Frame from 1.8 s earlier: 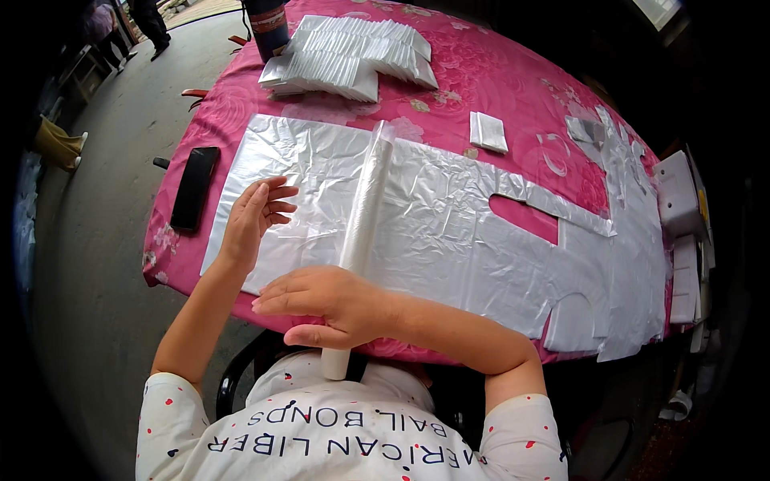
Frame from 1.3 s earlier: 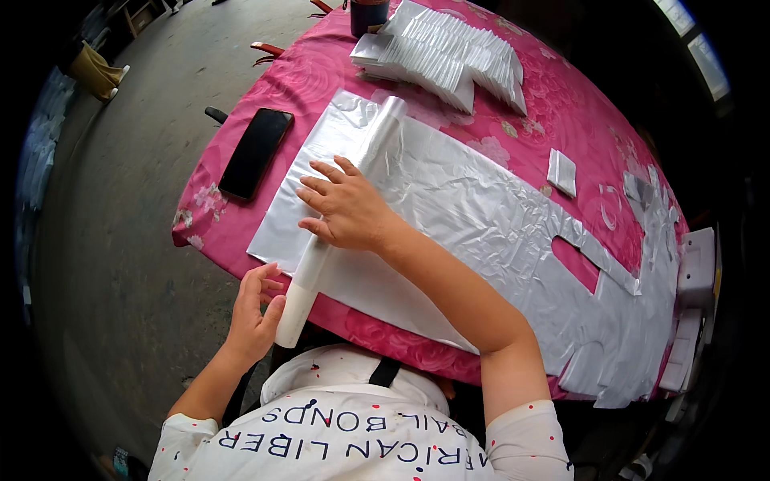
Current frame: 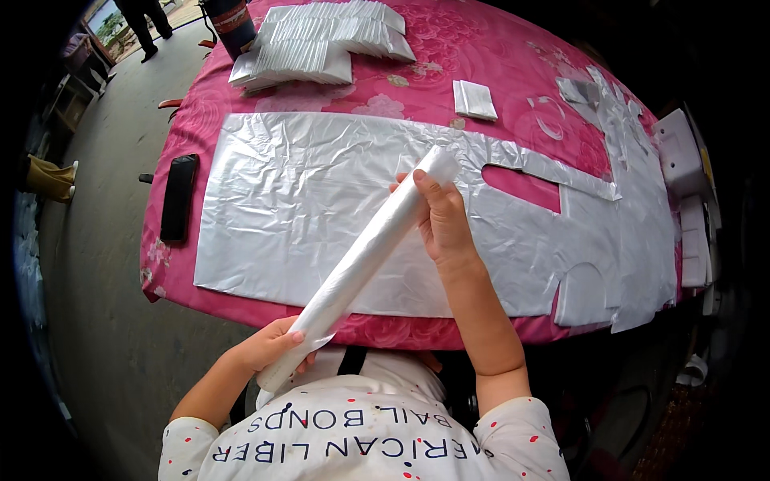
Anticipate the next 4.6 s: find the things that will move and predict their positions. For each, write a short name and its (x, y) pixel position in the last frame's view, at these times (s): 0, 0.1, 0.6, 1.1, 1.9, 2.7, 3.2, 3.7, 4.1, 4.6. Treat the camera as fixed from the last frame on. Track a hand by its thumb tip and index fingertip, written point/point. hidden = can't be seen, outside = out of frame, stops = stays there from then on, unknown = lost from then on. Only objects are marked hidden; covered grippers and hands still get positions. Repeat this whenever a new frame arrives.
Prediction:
white plastic pipe: (359, 265) (349, 287) (338, 293) (319, 326) (410, 258) (507, 207) (415, 234) (431, 161) stops
translucent white plastic bag: (365, 259) (361, 272) (351, 276) (423, 232) (409, 221) (406, 230) (399, 251) (397, 246) (396, 257) (405, 214)
left hand: (302, 330)/(322, 335) (294, 343)/(318, 353) (289, 356)/(318, 359) (266, 387)/(291, 372) (383, 336)/(403, 291) (392, 358)/(417, 309) (387, 338)/(412, 317) (368, 346)/(395, 330) (378, 351)/(393, 277) (383, 283)/(374, 217)
right hand: (417, 171)/(416, 162) (457, 165)/(452, 160) (415, 195)/(412, 200) (501, 161)/(498, 166) (443, 149)/(443, 151) (502, 230)/(509, 193) (430, 250)/(419, 217) (422, 284)/(397, 263) (411, 286)/(396, 266) (411, 236)/(415, 250)

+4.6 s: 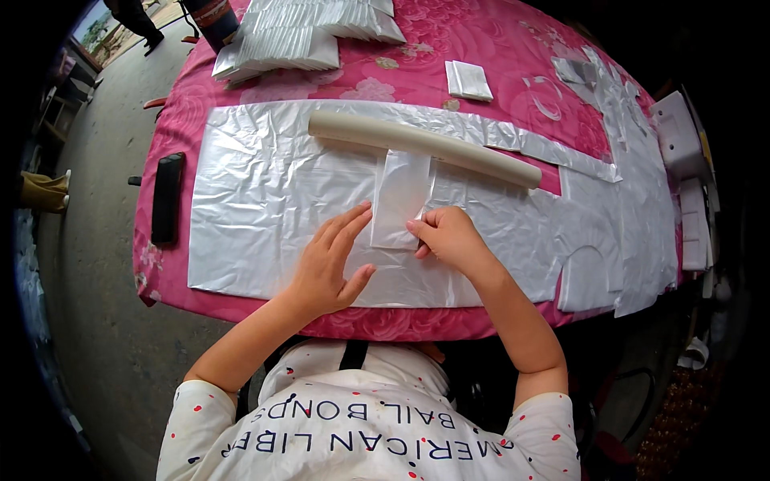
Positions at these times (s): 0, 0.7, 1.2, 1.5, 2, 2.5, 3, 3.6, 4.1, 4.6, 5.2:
translucent white plastic bag: (401, 201) (397, 205) (394, 227) (391, 246) (383, 216) (385, 213) (385, 213) (381, 212) (285, 344) (420, 102) (483, 80)
left hand: (380, 275)/(368, 206) (386, 256)/(391, 217) (377, 281)/(397, 257) (365, 284)/(387, 257) (369, 232)/(344, 193) (402, 247)/(392, 192) (417, 259)/(386, 188) (323, 336)/(336, 325) (294, 355)/(299, 349) (308, 337)/(309, 326) (317, 331)/(321, 321)
right hand: (408, 224)/(413, 238) (413, 243)/(405, 210) (418, 253)/(405, 240) (414, 267)/(404, 255) (402, 218)/(409, 232) (401, 216)/(412, 233) (403, 233)/(415, 233) (352, 231)/(356, 186) (278, 357)/(262, 321) (439, 119)/(438, 120) (483, 114)/(492, 106)

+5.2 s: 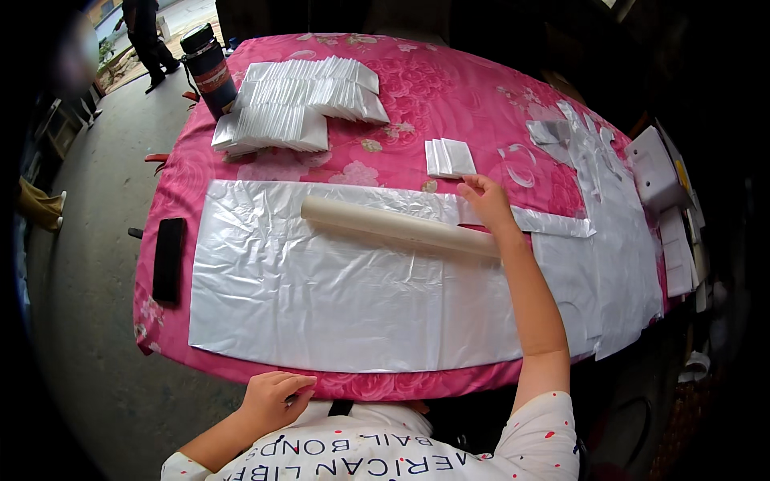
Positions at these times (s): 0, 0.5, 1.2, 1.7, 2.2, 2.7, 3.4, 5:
white plastic pipe: (405, 228) (418, 300) (439, 306) (440, 308) (440, 307) (440, 307) (436, 313) (439, 315)
translucent white plastic bag: (349, 277) (349, 277) (349, 277) (396, 284) (384, 284) (398, 286) (321, 270) (330, 268)
left hand: (310, 391)/(313, 382) (403, 350)/(407, 299) (454, 350)/(454, 308) (462, 348)/(464, 307) (439, 336)/(441, 337) (432, 327)/(430, 328) (229, 282)/(228, 285) (419, 320)/(422, 280)
right hand: (460, 190)/(469, 180) (431, 362)/(439, 332) (585, 306)/(588, 298) (528, 324)/(537, 325) (453, 342)/(469, 325) (599, 296)/(598, 293) (423, 403)/(432, 396) (480, 192)/(469, 189)

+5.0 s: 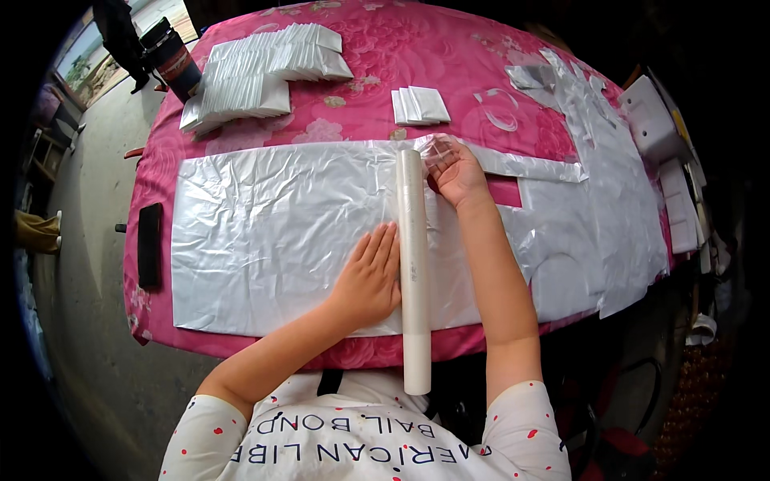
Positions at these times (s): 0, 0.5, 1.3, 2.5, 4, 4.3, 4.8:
white plastic pipe: (414, 269) (414, 269) (414, 269) (240, 268) (298, 289) (299, 327) (294, 332)
translucent white plastic bag: (307, 234) (306, 235) (295, 239) (257, 248) (316, 272) (313, 305) (305, 317)
left hand: (397, 278)/(395, 235) (391, 280)/(392, 236) (391, 258)/(393, 218) (171, 314)/(185, 297) (266, 374)/(290, 376) (251, 390)/(286, 409) (245, 385)/(282, 410)
right hand: (454, 138)/(441, 136) (602, 113)/(587, 91) (306, 303)/(293, 249) (245, 294)/(229, 261) (312, 203)/(326, 180) (375, 185)/(372, 181) (345, 239)/(354, 241)

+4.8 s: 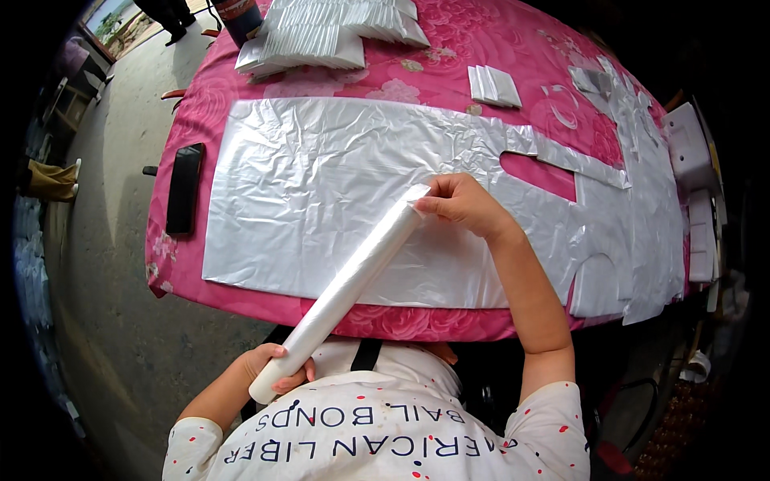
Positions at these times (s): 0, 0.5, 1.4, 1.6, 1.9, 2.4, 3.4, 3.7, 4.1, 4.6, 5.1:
white plastic pipe: (338, 296) (330, 315) (409, 243) (410, 245) (410, 245) (404, 255) (423, 208) (450, 153) stops
translucent white plastic bag: (349, 281) (406, 237) (427, 219) (431, 215) (429, 216) (420, 211) (419, 233) (417, 234) (417, 250) (425, 236) (421, 216)
left hand: (277, 349)/(313, 378) (266, 371)/(298, 383) (379, 274)/(392, 230) (399, 336)/(424, 287) (376, 351)/(408, 301) (382, 358)/(405, 308) (406, 331)/(434, 307) (399, 339)/(427, 318) (390, 345)/(423, 310) (407, 286)/(396, 223) (426, 297)/(416, 236)
right hand: (417, 203)/(424, 208) (479, 166)/(480, 177) (473, 140)/(475, 149) (472, 141)/(474, 150) (469, 139)/(472, 148) (427, 243)/(427, 199) (446, 222)/(428, 190) (465, 191)/(450, 155) (434, 289)/(416, 269) (436, 260)/(430, 254) (428, 245)/(436, 249)

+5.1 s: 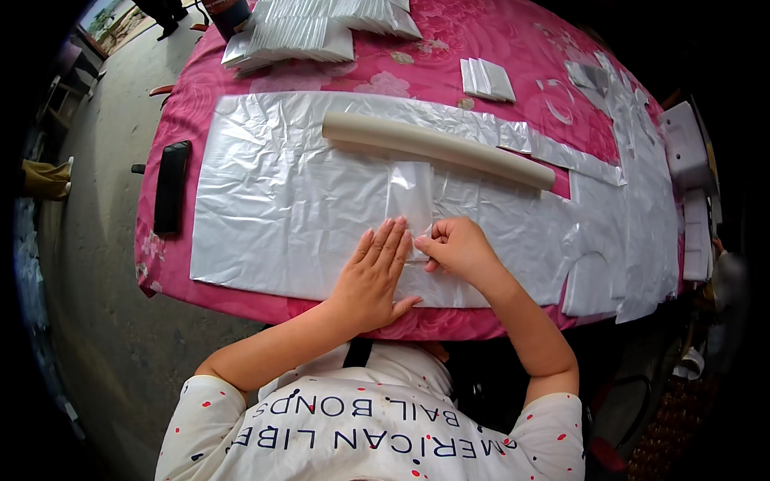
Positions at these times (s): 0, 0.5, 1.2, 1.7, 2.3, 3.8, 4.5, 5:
translucent white plastic bag: (410, 213) (411, 214) (408, 264) (411, 253) (410, 238) (283, 337) (505, 78) (512, 86)
left hand: (415, 295)/(405, 234) (394, 261)/(407, 221) (377, 307)/(401, 280) (386, 287)/(400, 251) (394, 255)/(393, 206) (296, 340)/(302, 346) (315, 342)/(311, 307) (325, 332)/(326, 300)
right hand: (417, 243)/(425, 247) (423, 258)/(416, 220) (424, 288)/(414, 277) (430, 276)/(426, 269) (423, 243)/(433, 262) (269, 353)/(261, 306) (514, 86)/(509, 85) (498, 128)/(510, 110)

